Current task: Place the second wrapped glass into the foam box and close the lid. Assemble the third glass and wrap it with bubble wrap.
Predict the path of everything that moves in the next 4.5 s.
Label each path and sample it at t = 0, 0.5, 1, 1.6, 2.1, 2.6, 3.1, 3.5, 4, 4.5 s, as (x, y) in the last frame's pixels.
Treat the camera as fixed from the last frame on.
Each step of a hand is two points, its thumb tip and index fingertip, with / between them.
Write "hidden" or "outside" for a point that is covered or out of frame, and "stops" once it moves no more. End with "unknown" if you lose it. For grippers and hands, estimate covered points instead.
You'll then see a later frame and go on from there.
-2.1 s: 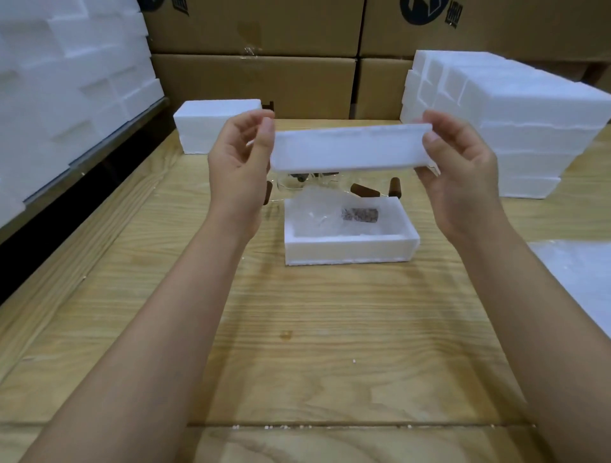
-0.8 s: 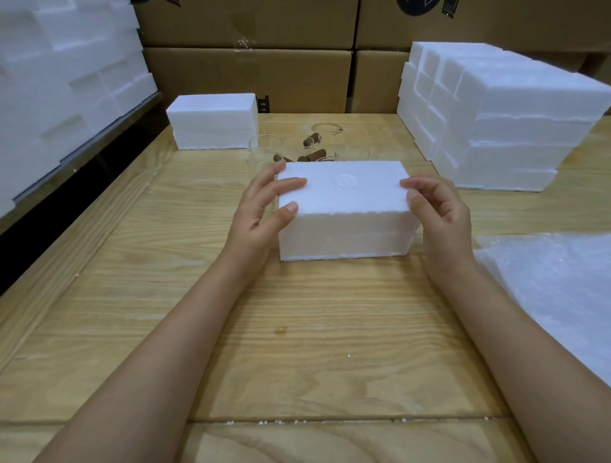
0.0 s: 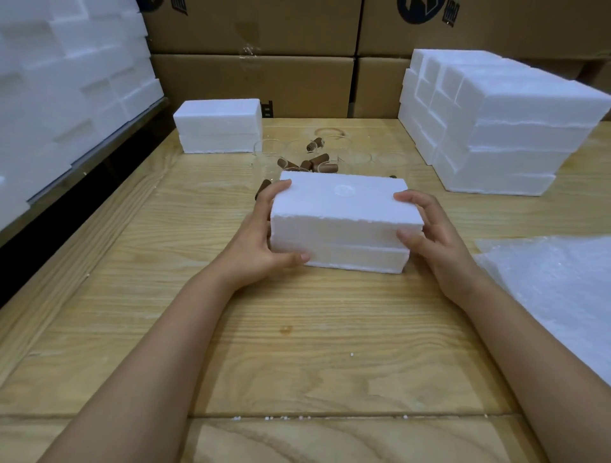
white foam box lid: (346, 205) (347, 209) (351, 199) (268, 83) (214, 54) (209, 72) stops
white foam box base: (342, 256) (343, 259) (346, 239) (266, 132) (218, 91) (215, 103) stops
left hand: (309, 260)/(295, 182) (302, 270)/(296, 185) (296, 234)/(289, 171) (210, 111)/(195, 65) (179, 73)/(166, 44) (175, 88)/(169, 61) (172, 72)/(126, 41) (275, 125)/(278, 105) (297, 193)/(294, 176) (313, 196)/(307, 178)
right hand: (394, 233)/(393, 198) (382, 273)/(389, 200) (403, 246)/(400, 174) (312, 143)/(321, 58) (251, 98)/(250, 42) (242, 112)/(244, 63) (257, 90)/(290, 24) (375, 137)/(394, 105) (408, 177)/(428, 180) (404, 177)/(407, 182)

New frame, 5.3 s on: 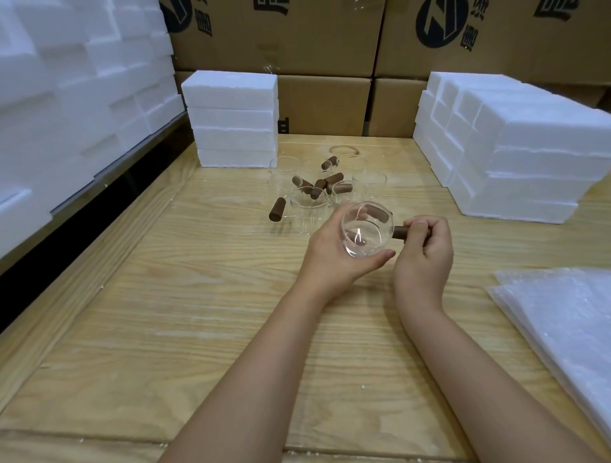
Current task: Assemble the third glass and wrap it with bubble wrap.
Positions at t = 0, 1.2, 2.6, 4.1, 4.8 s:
glass cup with wooden handle: (368, 229) (358, 226) (353, 222) (372, 241) (353, 224)
left hand: (393, 252)/(370, 209) (374, 249)/(360, 200) (380, 239)/(348, 196) (378, 259)/(379, 214) (377, 250)/(357, 202)
right hand: (419, 219)/(410, 224) (349, 249)/(374, 219) (380, 219)/(390, 206) (362, 215)/(389, 224) (364, 226)/(366, 208)

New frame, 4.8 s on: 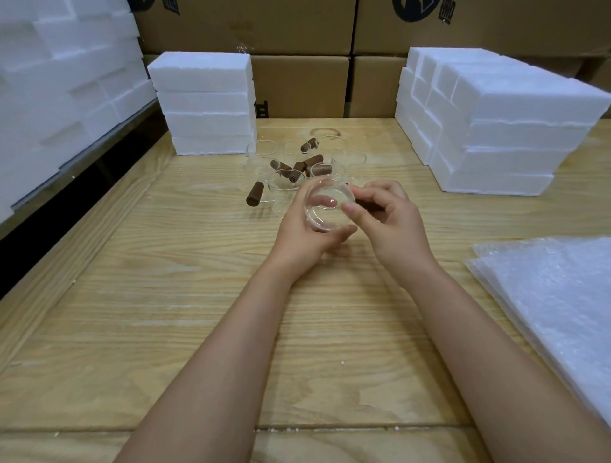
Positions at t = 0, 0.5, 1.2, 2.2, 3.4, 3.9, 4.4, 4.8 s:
glass cup with wooden handle: (330, 204) (343, 213) (348, 210) (339, 196) (343, 183) (341, 186) (338, 182) (343, 184)
left hand: (356, 229)/(333, 182) (361, 237)/(345, 189) (349, 239)/(348, 189) (347, 185)/(347, 182) (344, 196)/(348, 183) (334, 197)/(332, 178) (340, 197)/(332, 168) (341, 210)/(321, 173)
right hand: (341, 205)/(343, 187) (357, 188)/(361, 207) (335, 190)/(363, 201) (380, 180)/(383, 174) (366, 187)/(357, 196) (332, 191)/(364, 187) (361, 178)/(340, 184) (341, 184)/(365, 180)

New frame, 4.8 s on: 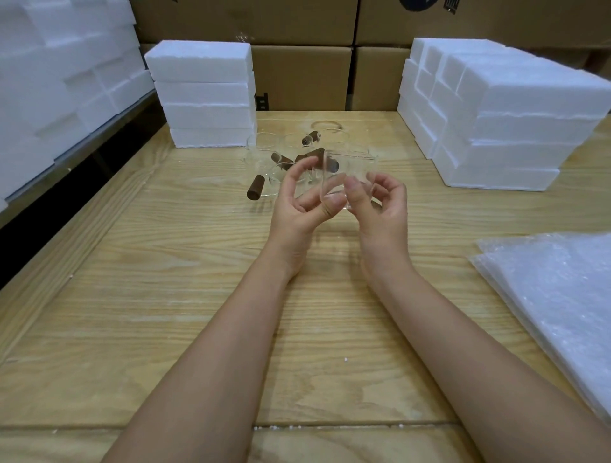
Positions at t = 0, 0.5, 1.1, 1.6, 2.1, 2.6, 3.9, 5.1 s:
glass cup with wooden handle: (347, 178) (350, 172) (351, 174) (350, 174) (349, 176) (344, 182) (342, 192) (322, 181)
left hand: (344, 205)/(323, 166) (347, 202)/(341, 181) (350, 205)/(334, 176) (349, 187)/(344, 177) (348, 197)/(331, 169) (341, 185)/(333, 165) (355, 201)/(342, 182) (313, 170)/(328, 157)
right hand: (345, 178)/(369, 174) (380, 169)/(347, 172) (350, 175)/(370, 170) (378, 168)/(344, 171) (363, 172)/(364, 168) (371, 169)/(339, 172) (384, 163)/(392, 181) (311, 196)/(315, 169)

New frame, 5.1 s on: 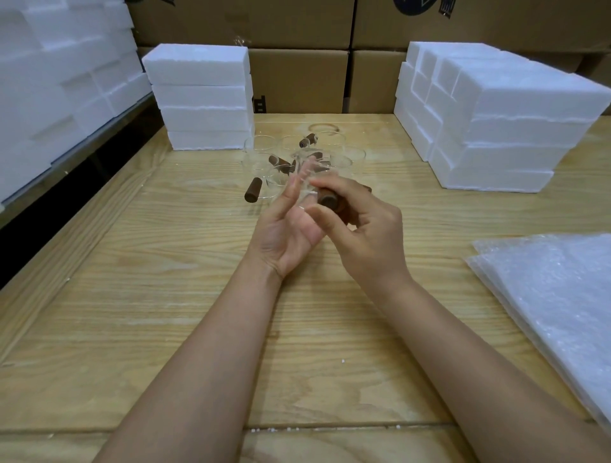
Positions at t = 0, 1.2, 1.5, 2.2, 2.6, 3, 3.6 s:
glass cup with wooden handle: (319, 183) (315, 185) (328, 189) (340, 191) (347, 198) (336, 204) (349, 202)
left hand: (310, 173)/(325, 160) (311, 182)/(328, 168) (327, 181)/(350, 183) (358, 220)/(327, 174) (361, 231)/(340, 173) (354, 230)/(329, 177) (367, 237)/(339, 175)
right hand: (308, 198)/(312, 171) (313, 194)/(342, 180) (328, 182)/(355, 167) (378, 185)/(384, 182) (379, 196)/(384, 195) (371, 198)/(376, 192) (394, 195)/(397, 192)

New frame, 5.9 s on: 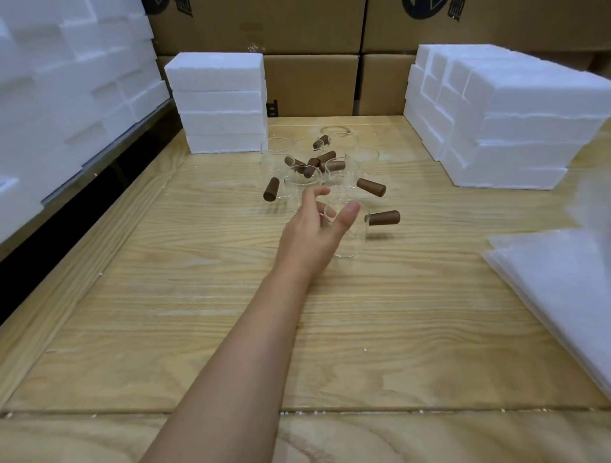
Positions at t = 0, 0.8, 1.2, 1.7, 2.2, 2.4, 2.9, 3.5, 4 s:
glass cup with wooden handle: (344, 229) (344, 229) (344, 229) (344, 229) (364, 241) (395, 235) (408, 184) (414, 179) (425, 177)
bubble wrap bag: (592, 205) (380, 194) (408, 192) (376, 170) (381, 171) (386, 179) (407, 187) (427, 184) (433, 182)
left hand: (357, 202)/(334, 188) (348, 199)/(335, 184) (335, 187)/(359, 165) (316, 156)/(314, 124) (327, 172)/(338, 137) (334, 177)/(345, 139) (368, 198)/(379, 154) (385, 196)/(420, 147) (349, 137)/(338, 113)
right hand: (592, 294)/(610, 308) (432, 183)/(419, 184) (483, 168)/(480, 168) (411, 226)/(403, 222) (404, 226)/(398, 223) (449, 211)/(431, 206) (454, 183)/(456, 173) (440, 184)/(452, 177) (473, 170)/(474, 163)

